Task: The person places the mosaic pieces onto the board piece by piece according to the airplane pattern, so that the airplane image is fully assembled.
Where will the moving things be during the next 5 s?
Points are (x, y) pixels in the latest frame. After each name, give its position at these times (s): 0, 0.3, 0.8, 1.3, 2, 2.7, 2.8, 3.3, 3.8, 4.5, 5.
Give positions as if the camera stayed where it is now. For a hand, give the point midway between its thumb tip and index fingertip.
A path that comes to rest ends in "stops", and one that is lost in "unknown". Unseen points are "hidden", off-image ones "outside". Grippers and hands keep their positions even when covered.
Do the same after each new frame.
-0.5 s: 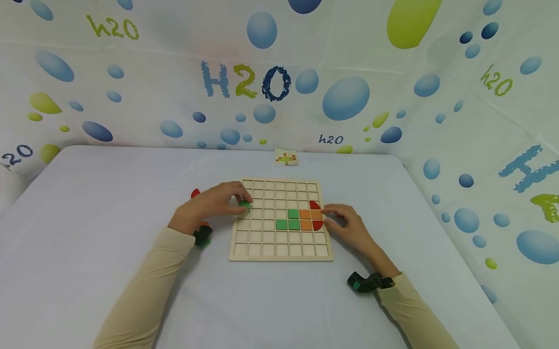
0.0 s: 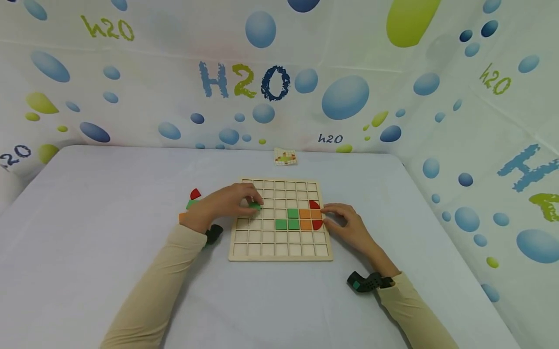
green square tile: (255, 207) (263, 208) (272, 211) (276, 214) (283, 216) stops
left hand: (253, 210) (260, 212) (270, 215) (271, 216) (276, 217) (271, 217) (270, 216) (261, 215) (246, 215) (225, 216) (216, 217)

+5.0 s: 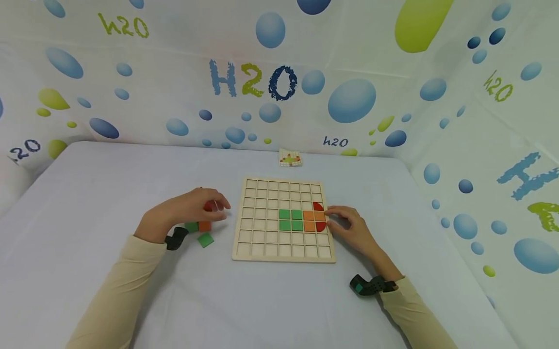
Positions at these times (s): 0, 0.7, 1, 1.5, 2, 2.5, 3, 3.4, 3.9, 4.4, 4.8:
orange square tile: (204, 226) (204, 226) (205, 224) (209, 222) (216, 221) (225, 221) (236, 224) (244, 227) (255, 230) (266, 235) (271, 237)
left hand: (220, 214) (204, 221) (203, 224) (204, 224) (210, 222) (219, 222) (231, 227) (238, 230) (249, 233) (262, 238) (266, 242)

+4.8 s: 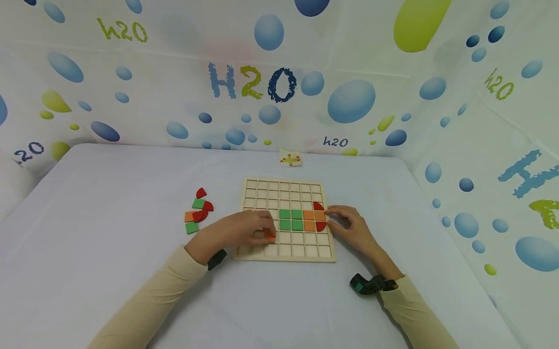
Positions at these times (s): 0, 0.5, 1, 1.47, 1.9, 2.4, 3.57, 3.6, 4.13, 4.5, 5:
orange square tile: (271, 237) (278, 238) (280, 239) (283, 238) stops
left hand: (265, 240) (271, 240) (272, 241) (276, 241) (279, 240) (271, 239) (240, 219) (238, 219) (220, 209) (208, 204) (198, 208)

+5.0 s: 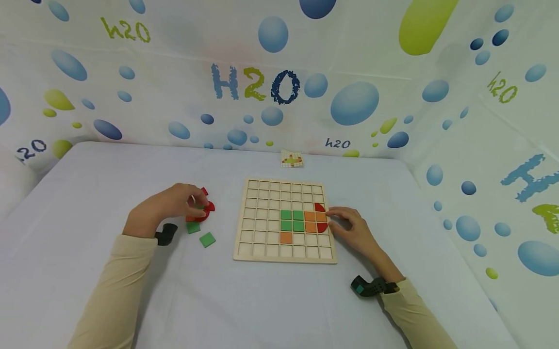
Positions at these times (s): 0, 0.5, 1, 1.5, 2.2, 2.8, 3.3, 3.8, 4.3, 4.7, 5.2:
red quarter-circle tile: (201, 216) (201, 214) (206, 212) (214, 213) (225, 218) (238, 222) (250, 228) (257, 233) (268, 238) (275, 246) (278, 249)
left hand: (200, 211) (196, 216) (203, 216) (208, 218) (219, 222) (233, 226) (244, 234) (253, 238) (262, 245) (269, 250) (273, 255)

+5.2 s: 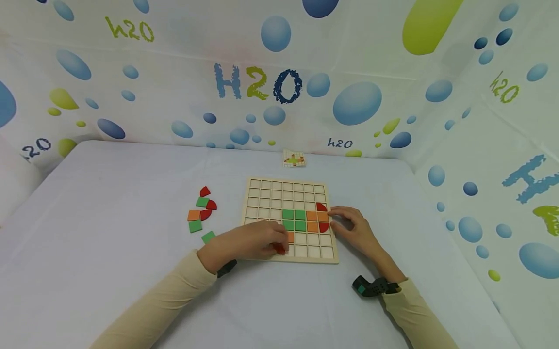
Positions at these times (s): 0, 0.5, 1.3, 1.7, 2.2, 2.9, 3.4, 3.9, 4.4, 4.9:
red quarter-circle tile: (279, 248) (282, 248) (288, 251) (290, 252) (291, 251) (286, 243) stops
left hand: (275, 253) (276, 251) (281, 252) (284, 254) (280, 252) (268, 232) (247, 216) (232, 207) (220, 203) (208, 200)

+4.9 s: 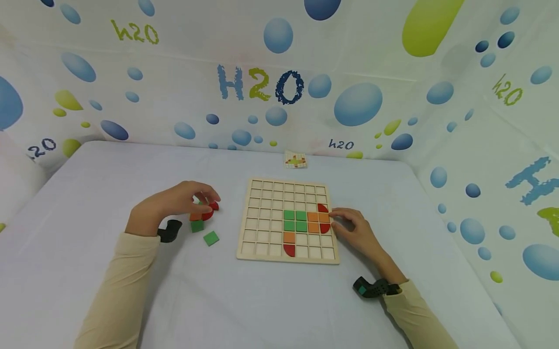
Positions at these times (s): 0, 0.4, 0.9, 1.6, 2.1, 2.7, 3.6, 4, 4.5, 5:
orange square tile: (196, 217) (196, 217) (196, 217) (196, 212) (200, 208) (210, 206) (235, 213) (247, 212) (260, 213) (270, 211)
left hand: (209, 207) (199, 210) (193, 214) (193, 215) (197, 211) (206, 210) (228, 215) (241, 215) (255, 216) (264, 213)

